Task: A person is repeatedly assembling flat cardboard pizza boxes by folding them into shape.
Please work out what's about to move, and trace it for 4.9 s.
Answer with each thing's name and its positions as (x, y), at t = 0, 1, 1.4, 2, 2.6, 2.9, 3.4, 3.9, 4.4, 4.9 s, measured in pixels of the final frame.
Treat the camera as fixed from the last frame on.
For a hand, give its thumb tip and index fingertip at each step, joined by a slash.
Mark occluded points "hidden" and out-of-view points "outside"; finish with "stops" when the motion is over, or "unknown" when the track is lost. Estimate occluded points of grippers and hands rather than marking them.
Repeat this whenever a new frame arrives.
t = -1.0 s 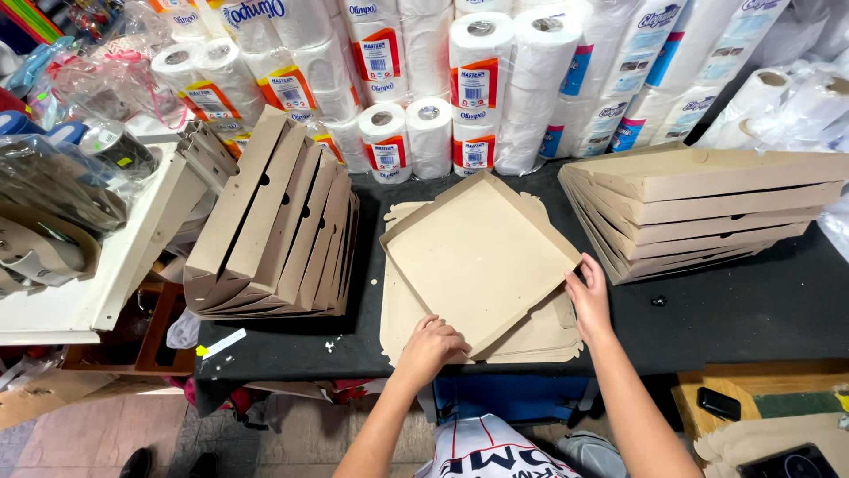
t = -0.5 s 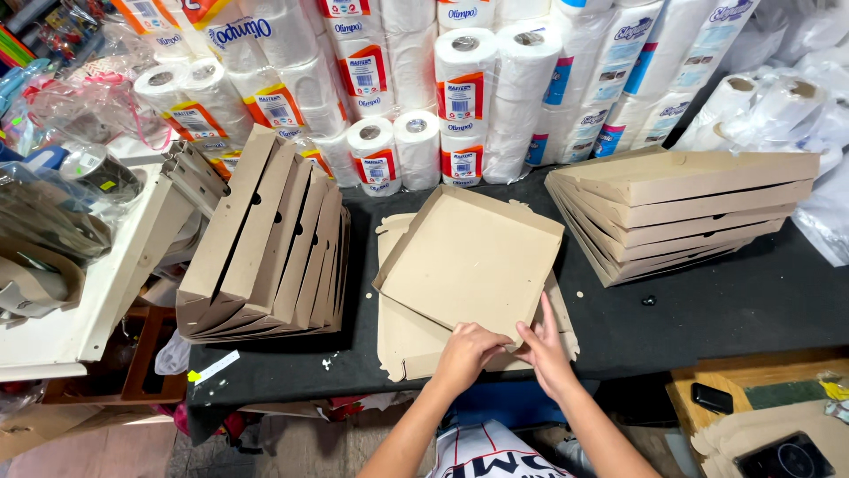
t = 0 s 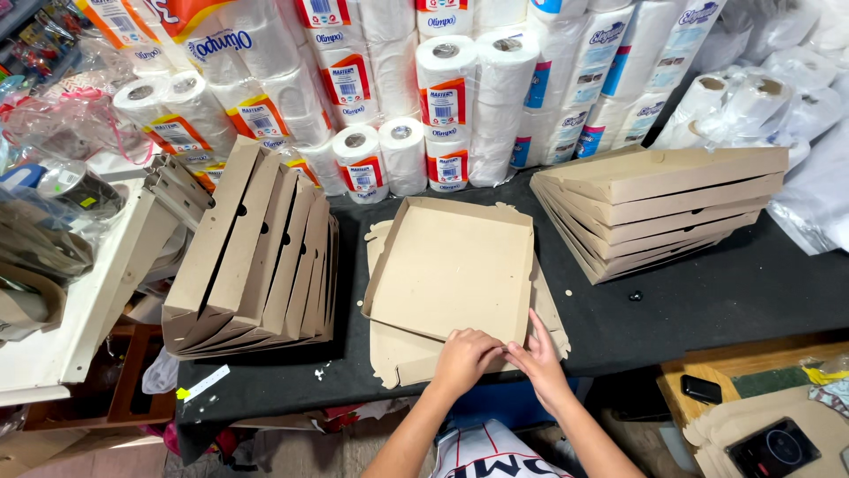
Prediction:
folded brown cardboard pizza box tray: (451, 274) (448, 269) (447, 270) (448, 272) (457, 248) (547, 214) (663, 157) (734, 93) (688, 129) (678, 150)
left hand: (501, 349)/(501, 350) (490, 348)/(503, 347) (493, 348)/(496, 344) (455, 336)/(464, 320) (434, 318)/(441, 308) (480, 286)/(468, 283) (558, 208)/(556, 193) (612, 147)/(587, 90) (609, 165)/(582, 124) (619, 166)/(601, 142)
right hand: (510, 344)/(531, 310) (503, 345)/(523, 308) (510, 337)/(523, 307) (517, 330)/(541, 291) (564, 282)/(584, 237) (637, 218)/(677, 170) (758, 125)/(825, 82) (828, 90)/outside (762, 125)/(805, 91) (749, 137)/(786, 107)

